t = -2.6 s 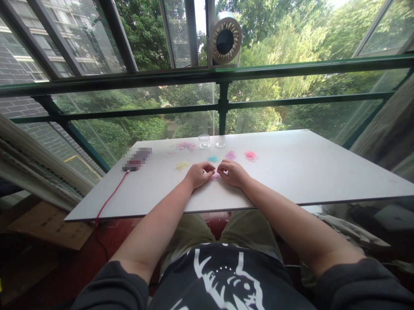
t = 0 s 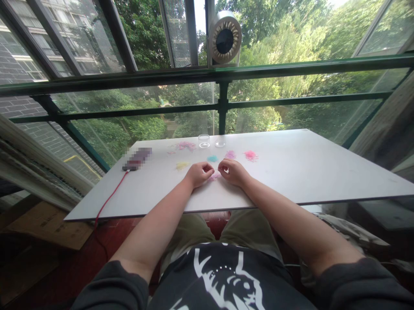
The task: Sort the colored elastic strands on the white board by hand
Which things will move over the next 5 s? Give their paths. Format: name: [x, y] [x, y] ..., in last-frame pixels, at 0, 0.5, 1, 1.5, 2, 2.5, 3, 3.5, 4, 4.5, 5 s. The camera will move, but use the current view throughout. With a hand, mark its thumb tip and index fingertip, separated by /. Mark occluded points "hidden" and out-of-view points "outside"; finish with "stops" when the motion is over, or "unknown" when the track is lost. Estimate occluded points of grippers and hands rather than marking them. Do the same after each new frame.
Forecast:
small purple elastic band: hidden hidden hidden [232, 159] [227, 164] [218, 171] [217, 171] stops
right hand: [221, 170]/[220, 171] [223, 169]/[221, 170] [234, 160]/[232, 161] [234, 160]/[232, 159] [230, 166]/[225, 165] [221, 171]/[218, 172] [220, 169]/[218, 171] [219, 169]/[217, 171] [220, 172]/[217, 172] stops

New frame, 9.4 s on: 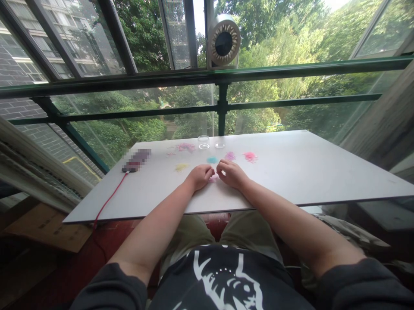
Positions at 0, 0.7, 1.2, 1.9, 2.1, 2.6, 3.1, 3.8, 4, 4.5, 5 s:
small purple elastic band: hidden hidden hidden hidden hidden hidden hidden [233, 158] [235, 158] [234, 160] [218, 173]
right hand: [220, 172]/[218, 174] [221, 171]/[218, 172] [224, 170]/[221, 171] [235, 161]/[232, 163] [234, 161]/[232, 163] [239, 160]/[233, 158] [239, 160]/[234, 157] [240, 159]/[237, 154] [241, 158]/[238, 153] [240, 159]/[235, 154] [219, 175]/[218, 174]

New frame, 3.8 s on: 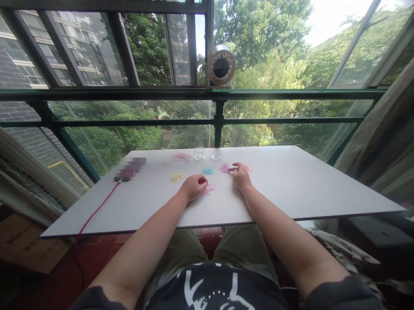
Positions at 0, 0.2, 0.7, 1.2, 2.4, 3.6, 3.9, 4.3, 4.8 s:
small purple elastic band: [228, 171] [230, 171] [229, 172] [213, 185] [211, 183] stops
right hand: [235, 171]/[232, 166] [236, 171]/[233, 166] [235, 172]/[230, 166] [215, 187]/[213, 185] [216, 182]/[212, 184] stops

